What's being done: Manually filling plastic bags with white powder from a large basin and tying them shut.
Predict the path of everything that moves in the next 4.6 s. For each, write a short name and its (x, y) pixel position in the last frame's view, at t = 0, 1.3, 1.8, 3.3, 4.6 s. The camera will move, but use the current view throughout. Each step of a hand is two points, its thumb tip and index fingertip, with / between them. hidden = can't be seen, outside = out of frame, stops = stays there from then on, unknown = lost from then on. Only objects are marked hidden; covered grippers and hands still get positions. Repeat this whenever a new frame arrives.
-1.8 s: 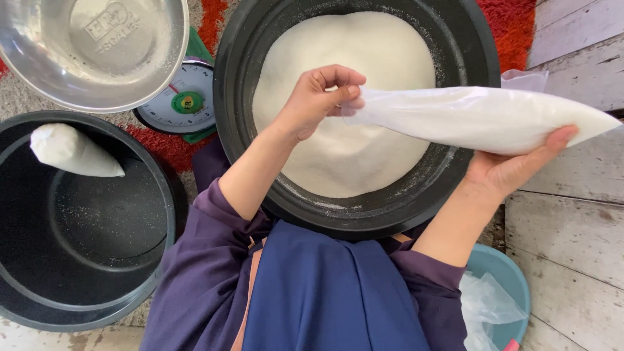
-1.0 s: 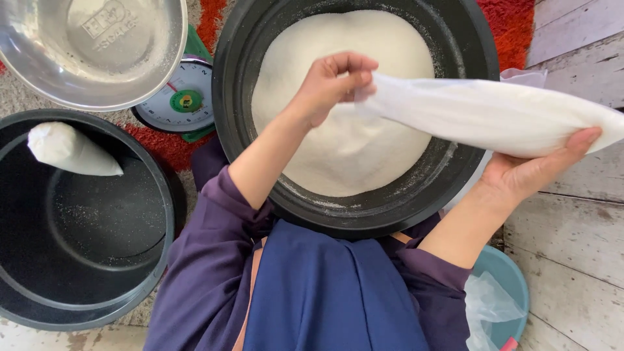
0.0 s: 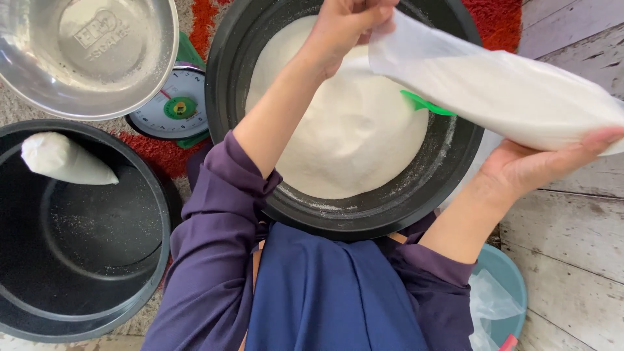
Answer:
clear plastic bag: (497, 90) (471, 125) (466, 123) (402, 87) (429, 93)
left hand: (389, 14)/(393, 6) (338, 106)/(341, 99) (335, 106)/(338, 100) (309, 110)/(312, 100) (319, 93)/(315, 72)
right hand: (599, 146)/(612, 111) (574, 137)/(577, 111) (576, 134)/(584, 106) (474, 85)/(506, 86) (499, 120)/(528, 69)

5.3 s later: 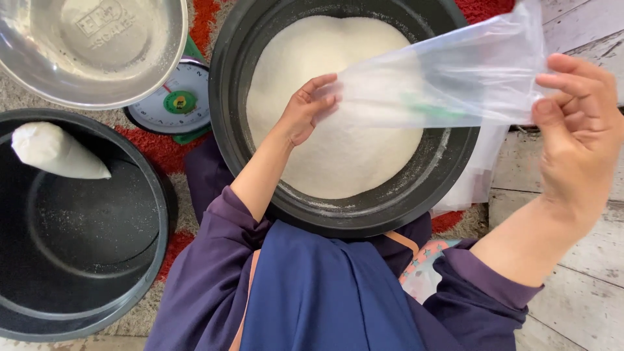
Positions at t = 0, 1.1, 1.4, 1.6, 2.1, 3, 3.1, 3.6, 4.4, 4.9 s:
clear plastic bag: (444, 80) (447, 99) (439, 102) (461, 92) (467, 102) (458, 109) (446, 79) (464, 84) (464, 98) (471, 89)
left hand: (333, 100)/(334, 77) (327, 89)/(336, 67) (333, 85)/(338, 76) (344, 107)/(349, 79) (339, 86)/(350, 80) (338, 97)/(343, 86) (317, 85)/(340, 71) (338, 90)/(344, 78) (329, 76)/(330, 64) (345, 90)/(343, 74)
right hand: (531, 98)/(544, 83) (551, 103)/(540, 91) (524, 113)/(538, 100) (566, 82)/(571, 88) (577, 72)/(570, 82) (587, 81)/(591, 64) (556, 108)/(590, 61) (564, 86)/(562, 88) (586, 95)/(579, 98) (599, 82)/(584, 87)

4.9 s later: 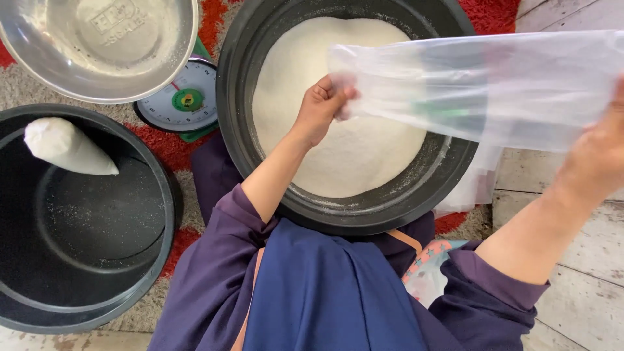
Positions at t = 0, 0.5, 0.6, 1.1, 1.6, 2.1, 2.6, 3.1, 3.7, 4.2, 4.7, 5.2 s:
clear plastic bag: (475, 88) (480, 92) (459, 102) (467, 103) (467, 108) (475, 96) (483, 104) (539, 91) (495, 129) stops
plastic bag of white powder: (67, 148) (67, 148) (67, 148) (67, 148) (67, 148) (67, 148) (67, 148) (67, 148) (67, 148) (67, 148) (67, 148) (52, 163)
left hand: (349, 90)/(347, 75) (340, 87)/(346, 94) (341, 89)/(350, 94) (329, 91)/(342, 106) (337, 83)/(345, 91) (343, 93)/(351, 97) (349, 93)/(355, 92) (341, 84)/(343, 76) (327, 109)/(325, 111) (255, 108)/(251, 99) (94, 125)/(9, 113) (52, 153)/outside
right hand: (606, 80)/(590, 86) (596, 82)/(595, 82) (579, 85)/(581, 82) (580, 92)/(573, 97) (592, 97)/(584, 99) (606, 89)/(596, 93) (595, 110)/(591, 111) outside (520, 183)/(519, 188) (391, 141)/(404, 123) (389, 134)/(413, 117) (400, 139)/(412, 124)

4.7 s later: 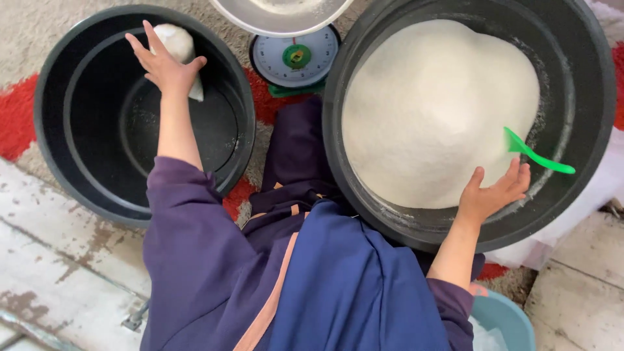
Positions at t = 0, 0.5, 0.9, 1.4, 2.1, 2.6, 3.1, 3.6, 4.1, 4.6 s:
plastic bag of white powder: (179, 57) (183, 81) (230, 75) (493, 85) (478, 128) (489, 137) (482, 141) (472, 150) (474, 149) (476, 144)
left hand: (203, 59)/(145, 26) (166, 72)/(127, 55) (141, 81)/(118, 72) (471, 110)/(507, 54) (459, 155)/(490, 104) (478, 136)/(494, 126) (487, 129)/(479, 125) (457, 145)/(457, 143) (468, 139)/(462, 139) (473, 136)/(475, 135)
right hand: (478, 166)/(515, 159) (489, 176)/(512, 165) (495, 174)/(515, 164) (500, 181)/(516, 172) (495, 167)/(525, 148) (467, 152)/(498, 140) (471, 152)/(487, 145) (485, 156)/(489, 147) (474, 145)/(480, 147) (483, 144)/(493, 134)

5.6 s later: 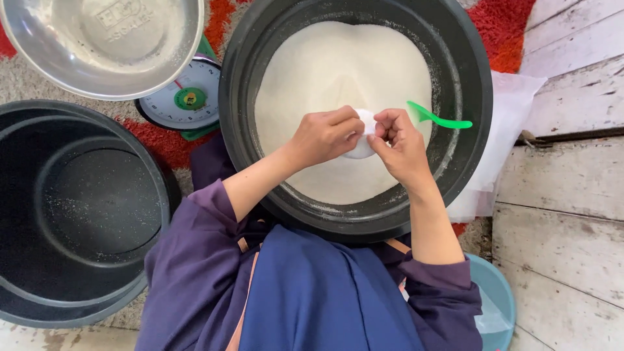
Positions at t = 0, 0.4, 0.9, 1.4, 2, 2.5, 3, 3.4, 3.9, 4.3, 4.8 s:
plastic bag of white powder: (360, 136) (360, 137) (358, 138) (359, 139) (359, 140) (363, 135) (364, 138) (365, 142) (367, 139) (369, 137) (372, 138)
left hand: (356, 131)/(355, 133) (356, 130)/(354, 129) (356, 127)/(362, 124) (360, 127)/(363, 124) (362, 127)/(368, 123) (366, 119)/(368, 118) (365, 130)/(368, 121) (365, 130)/(368, 122) (376, 117)/(374, 118) (380, 110)/(371, 112) (377, 119)/(369, 123)
right hand: (370, 138)/(376, 120) (370, 132)/(371, 127) (389, 139)/(387, 132) (362, 140)/(371, 143) (361, 142)/(370, 139) (392, 132)/(390, 129) (389, 140)/(392, 133) (393, 142)/(397, 134) (412, 141)/(415, 133) (417, 138)/(422, 132) (414, 142)/(419, 134)

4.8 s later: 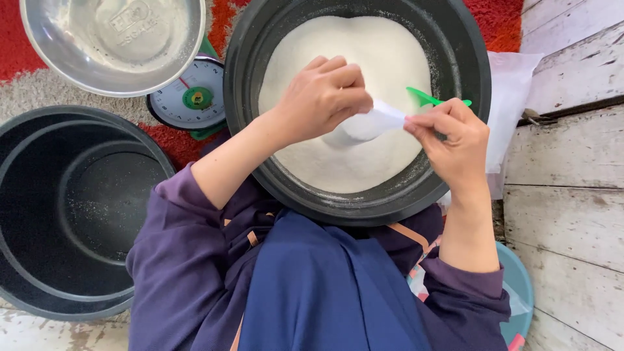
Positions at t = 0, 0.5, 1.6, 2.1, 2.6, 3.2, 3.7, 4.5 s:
plastic bag of white powder: (363, 124) (364, 132) (376, 126) (377, 125) (377, 133) (377, 124) (381, 131) (382, 124)
left hand: (366, 104)/(357, 108) (359, 123)/(353, 124) (354, 131)/(349, 131) (395, 129)/(399, 73) (390, 113)/(408, 96) (350, 126)/(350, 121) (371, 133)/(363, 123) (367, 163)/(378, 96)
right hand: (406, 127)/(411, 118) (380, 144)/(382, 122) (389, 87)/(390, 89) (408, 144)/(408, 136) (410, 153)/(415, 150) (410, 150)/(417, 148) (418, 154)/(421, 149) (414, 152)/(421, 143)

